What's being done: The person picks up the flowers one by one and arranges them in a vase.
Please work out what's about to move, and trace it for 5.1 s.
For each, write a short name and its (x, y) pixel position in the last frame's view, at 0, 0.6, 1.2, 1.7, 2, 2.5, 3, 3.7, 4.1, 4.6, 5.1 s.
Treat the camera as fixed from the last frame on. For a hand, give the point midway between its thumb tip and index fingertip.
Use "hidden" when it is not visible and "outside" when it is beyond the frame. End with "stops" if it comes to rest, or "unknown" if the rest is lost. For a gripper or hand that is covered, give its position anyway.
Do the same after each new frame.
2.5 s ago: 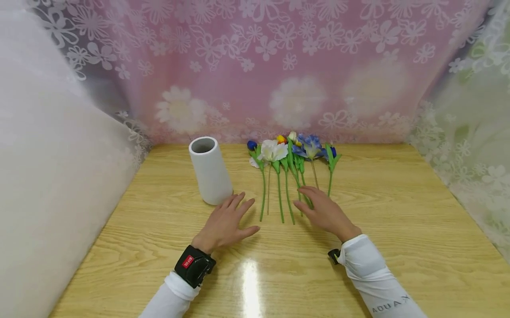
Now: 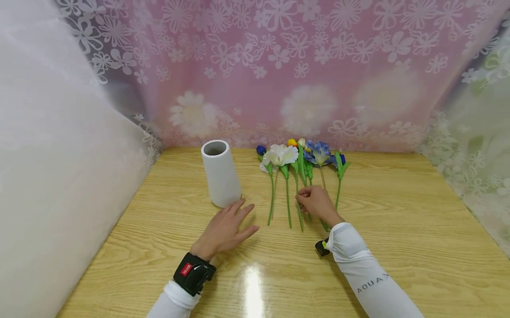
blue tulip: (297, 182) (298, 175) (298, 174) (300, 169) (300, 165) (300, 162) (300, 160) (299, 162) (299, 156) (295, 111) (280, 75)
left hand: (259, 216) (254, 217) (247, 217) (235, 212) (232, 210) (221, 205) (218, 176) (228, 173) (233, 178) stops
right hand: (301, 195) (301, 190) (303, 187) (303, 184) (302, 183) (301, 183) (301, 186) (298, 188) (297, 183) (287, 151) (264, 122)

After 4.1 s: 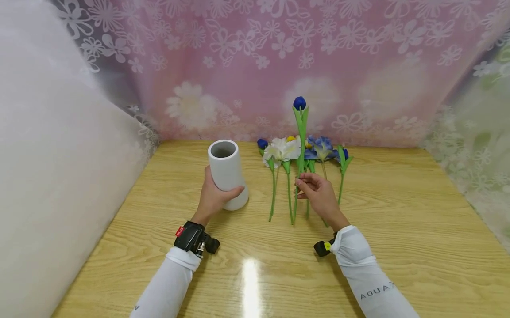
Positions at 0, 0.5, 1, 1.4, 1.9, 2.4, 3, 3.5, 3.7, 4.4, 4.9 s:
blue tulip: (302, 152) (301, 105) (286, 65) (271, 64) (249, 80) (242, 98) (230, 109) (245, 110) (254, 122) (230, 151) (230, 151)
right hand: (300, 180) (291, 147) (268, 116) (251, 113) (240, 127) (240, 140) (240, 147) (242, 151) (243, 153) (259, 161) (275, 167)

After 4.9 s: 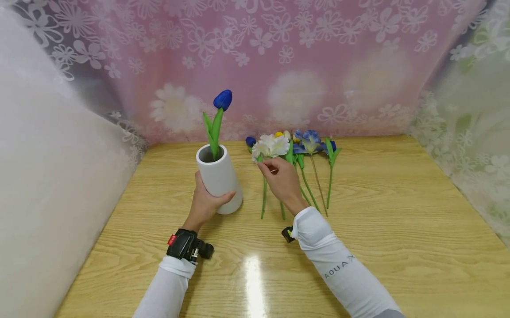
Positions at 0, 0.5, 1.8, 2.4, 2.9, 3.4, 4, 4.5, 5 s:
yellow and red tulip: (292, 164) (292, 164) (293, 170) (296, 142) (296, 115) (290, 91) (274, 72) (244, 87) (225, 105)
right hand: (262, 165) (283, 171) (302, 182) (303, 163) (294, 142) (278, 123) (253, 107) (234, 120) (224, 137)

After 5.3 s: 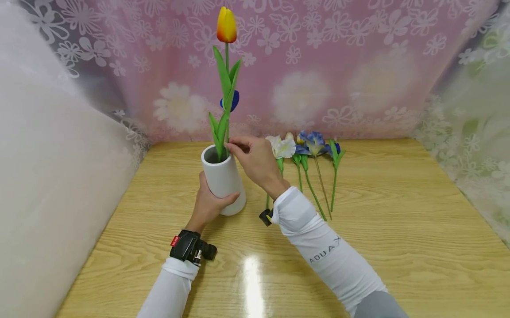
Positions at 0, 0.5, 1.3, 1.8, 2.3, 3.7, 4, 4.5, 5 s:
yellow and red tulip: (227, 111) (208, 158) stops
blue iris with brown stem: (316, 158) (316, 158) (316, 158) (316, 158) (316, 158) (317, 158) (322, 145) (326, 115) (335, 89)
right hand: (230, 144) (230, 148) (249, 147) (282, 153) (314, 162) (324, 183) (325, 175) (323, 154) (315, 134)

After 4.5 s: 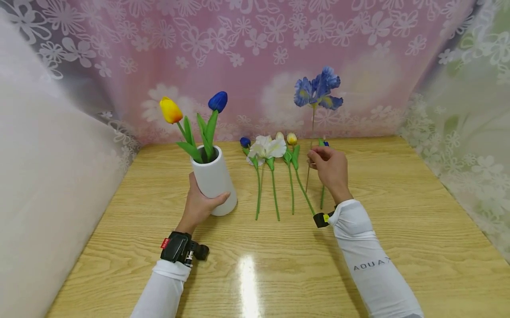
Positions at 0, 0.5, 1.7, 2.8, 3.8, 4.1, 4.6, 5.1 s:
blue iris with brown stem: (313, 113) (320, 88) (245, 62) (212, 141) stops
right hand: (312, 151) (303, 133) (228, 119) (215, 149) (290, 153) (311, 154) (327, 168) (328, 178)

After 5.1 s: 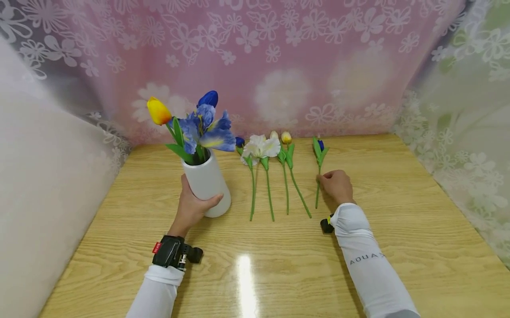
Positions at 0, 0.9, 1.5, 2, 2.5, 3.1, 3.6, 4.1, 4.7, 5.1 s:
blue tulip with bent head: (320, 164) (323, 151) (323, 117) (301, 93) (268, 84) (233, 96) (215, 108) (211, 119) (209, 154) (209, 154)
right hand: (323, 178) (324, 168) (318, 142) (291, 122) (249, 117) (217, 126) (211, 136) (209, 145) (229, 159) (263, 158)

